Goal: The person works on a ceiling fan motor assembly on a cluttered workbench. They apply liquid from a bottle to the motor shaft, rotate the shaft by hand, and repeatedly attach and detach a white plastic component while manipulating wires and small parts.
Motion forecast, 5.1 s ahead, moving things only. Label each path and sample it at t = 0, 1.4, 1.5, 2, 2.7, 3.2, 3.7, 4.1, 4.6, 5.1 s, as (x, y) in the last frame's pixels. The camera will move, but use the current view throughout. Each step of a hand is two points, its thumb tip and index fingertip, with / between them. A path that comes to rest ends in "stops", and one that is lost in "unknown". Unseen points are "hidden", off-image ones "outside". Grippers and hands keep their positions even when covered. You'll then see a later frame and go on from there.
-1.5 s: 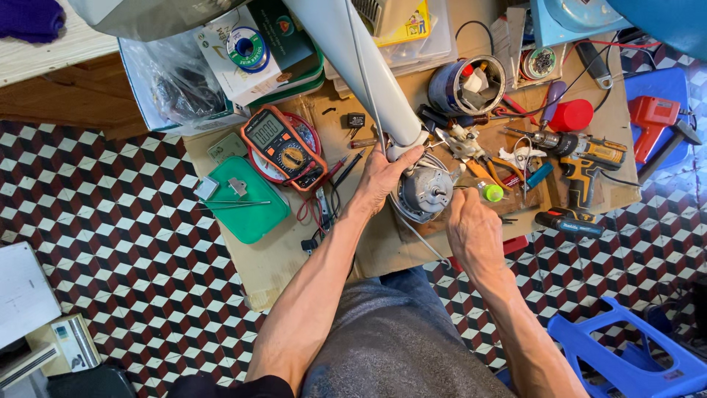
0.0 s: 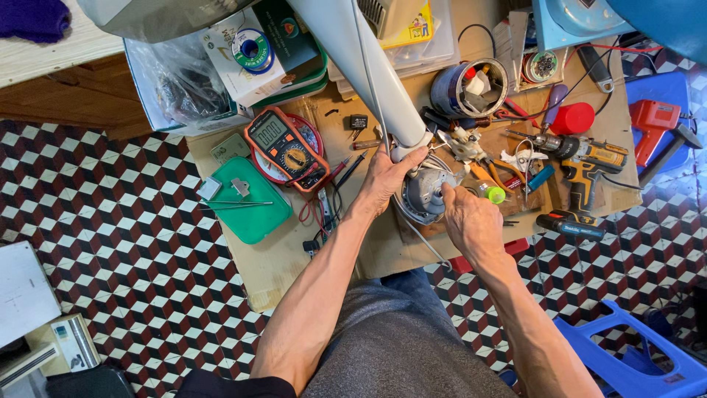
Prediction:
left hand: (424, 153)/(414, 136) (424, 153)/(415, 138) (423, 153)/(414, 139) (420, 151)/(412, 134) (423, 152)/(414, 133) (430, 148)/(423, 135) (439, 144)/(429, 129) (434, 142)/(426, 130) (435, 145)/(425, 129) (427, 149)/(420, 135)
right hand: (445, 188)/(455, 204) (441, 190)/(455, 200) (443, 188)/(455, 204) (489, 203)/(475, 234) (463, 223)/(446, 227) (427, 203)/(411, 194) (434, 191)/(417, 178) (435, 188)/(418, 177) (399, 221)/(406, 206) (459, 228)/(493, 212)

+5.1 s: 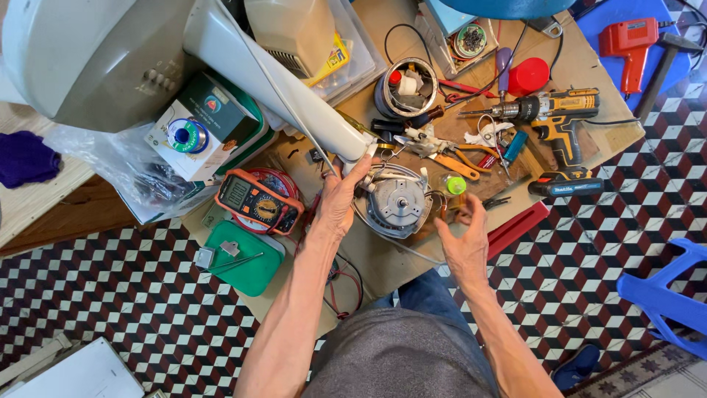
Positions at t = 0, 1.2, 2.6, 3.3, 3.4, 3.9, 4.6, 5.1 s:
small oil bottle with green cap: (454, 188) (427, 243) (426, 239) (424, 239) (424, 239) (423, 239) (470, 259) (507, 142)
right hand: (438, 222)/(469, 195) (423, 265)/(437, 232) (419, 260)/(433, 237) (417, 258)/(429, 242) (418, 259)/(430, 243) (417, 261)/(431, 233) (450, 271)/(472, 237) (483, 159)/(516, 115)

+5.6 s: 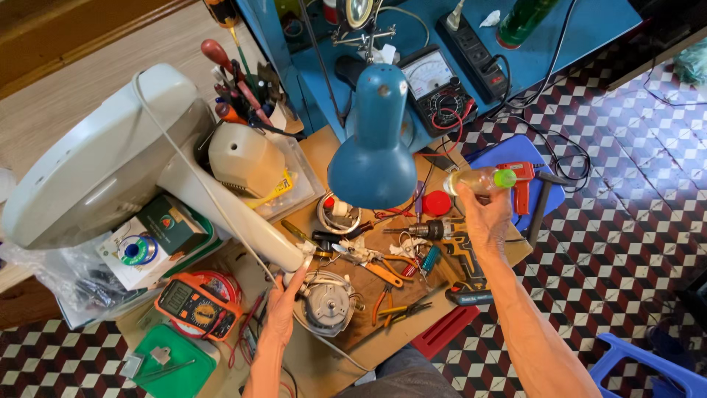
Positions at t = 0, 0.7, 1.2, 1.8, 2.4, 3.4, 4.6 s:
table fan with exposed metal motor: (327, 304) (321, 303) (313, 307) (303, 299) (311, 305) (306, 306) (315, 301)
small oil bottle with green cap: (478, 182) (429, 190) (296, 185) (295, 141) (299, 150) stops
left hand: (302, 273)/(295, 263) (292, 276)/(284, 271) (284, 274)/(284, 267) (278, 268)/(284, 262) (287, 272)/(290, 262) stops
right hand: (461, 187)/(476, 178) (406, 197)/(419, 184) (293, 194)/(299, 161) (290, 155)/(303, 136) (306, 195)/(312, 169) (315, 310)/(323, 311) (359, 269)/(368, 254)

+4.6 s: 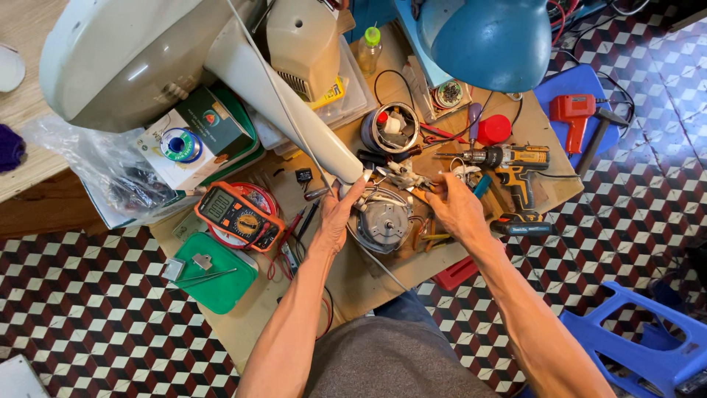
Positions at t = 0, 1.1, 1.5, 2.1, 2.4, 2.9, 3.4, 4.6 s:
white plastic gearbox: (404, 176) (448, 182) (458, 195) (445, 220) (437, 214) (397, 214) (387, 215) (389, 218)
right hand: (429, 195)/(438, 181) (450, 184)/(444, 178) (475, 203)/(452, 190) (469, 219)/(437, 205) (463, 212)/(438, 199) (395, 236)/(413, 198) (389, 236)/(399, 201) (393, 245)/(418, 200)

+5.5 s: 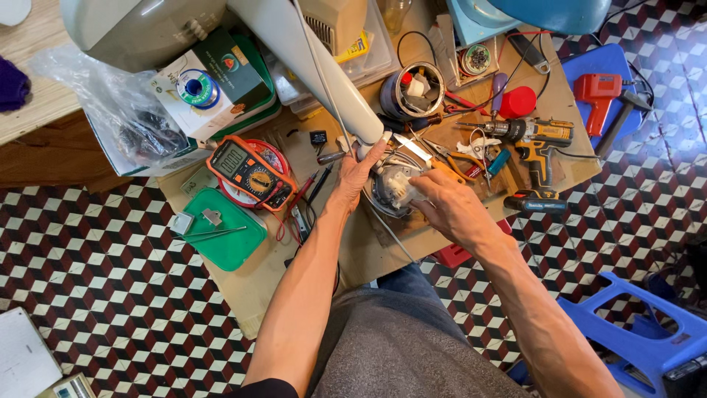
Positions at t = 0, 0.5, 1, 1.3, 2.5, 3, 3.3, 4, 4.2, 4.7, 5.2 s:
left hand: (382, 146)/(373, 136) (382, 147)/(377, 136) (385, 145)/(379, 137) (384, 145)/(381, 136) (384, 146)/(384, 138) (383, 146)/(383, 138) (383, 146)/(382, 138) (384, 147)/(379, 139) (382, 147)/(380, 140) (378, 146)/(382, 142) (380, 151)/(386, 152)
right hand: (416, 204)/(414, 181) (424, 179)/(433, 184) (415, 178)/(426, 183) (432, 177)/(432, 183) (421, 178)/(432, 183) (411, 186)/(425, 180) (402, 193)/(418, 171) (405, 199)/(414, 171) (400, 200)/(413, 173) (397, 203)/(410, 174) (399, 210)/(437, 172)

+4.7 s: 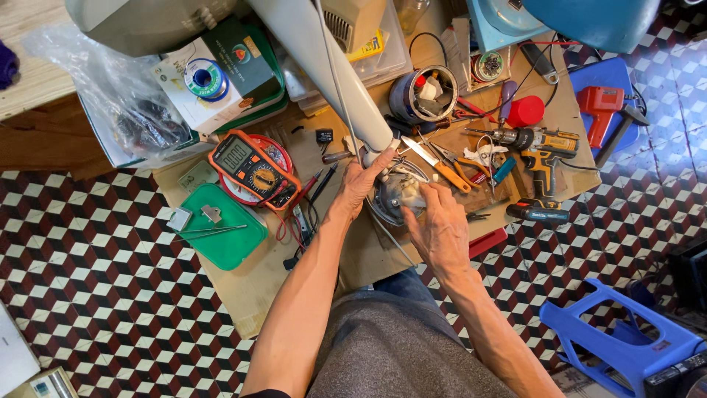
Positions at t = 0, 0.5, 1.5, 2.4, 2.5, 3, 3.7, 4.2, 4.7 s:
table fan with exposed metal motor: (397, 197) (402, 200) (416, 197) stops
white plastic gearbox: (411, 192) (420, 196) (429, 198) (431, 200) (431, 199) (430, 200) (432, 199) (431, 196) (429, 193)
left hand: (390, 154)/(391, 149) (390, 159)/(394, 159) (392, 162)/(385, 152) (411, 168)/(405, 161) (404, 171)/(390, 168) (415, 173)/(409, 166) (409, 185)/(416, 173) stops
right hand: (406, 213)/(421, 185) (409, 221)/(450, 185) (416, 219)/(452, 189) (419, 222)/(454, 192) (419, 220)/(454, 191) (420, 220)/(445, 189) (424, 218)/(449, 188) (424, 214)/(448, 188) (423, 210)/(443, 186)

